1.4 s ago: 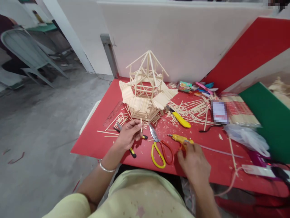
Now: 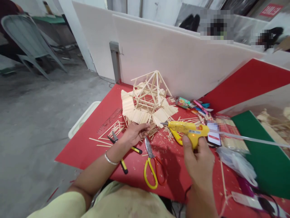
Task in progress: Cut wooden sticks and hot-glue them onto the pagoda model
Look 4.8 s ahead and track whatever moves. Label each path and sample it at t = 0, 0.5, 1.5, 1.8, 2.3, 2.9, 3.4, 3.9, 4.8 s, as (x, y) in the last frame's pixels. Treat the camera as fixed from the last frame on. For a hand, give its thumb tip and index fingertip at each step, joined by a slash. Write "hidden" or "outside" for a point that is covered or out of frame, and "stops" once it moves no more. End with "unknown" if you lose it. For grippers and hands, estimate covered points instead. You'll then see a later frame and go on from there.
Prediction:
yellow hot glue gun: (189, 131) (178, 121) (172, 114) (170, 113) (167, 113) (166, 113) (166, 113) (167, 111) (168, 114)
left hand: (150, 125)/(149, 124) (148, 124)/(148, 124) (149, 126)/(149, 127) (151, 130)/(150, 129) (150, 130)/(148, 130) (150, 130)/(148, 130) (149, 128)/(149, 134) (149, 126)/(150, 134) (149, 125)/(149, 130)
right hand: (183, 138)/(190, 145) (176, 129)/(183, 128) (173, 124)/(181, 118) (170, 122)/(180, 115) (170, 122)/(176, 115) (169, 121)/(175, 116) (170, 120)/(175, 115) (172, 119)/(174, 113) (171, 122)/(177, 118)

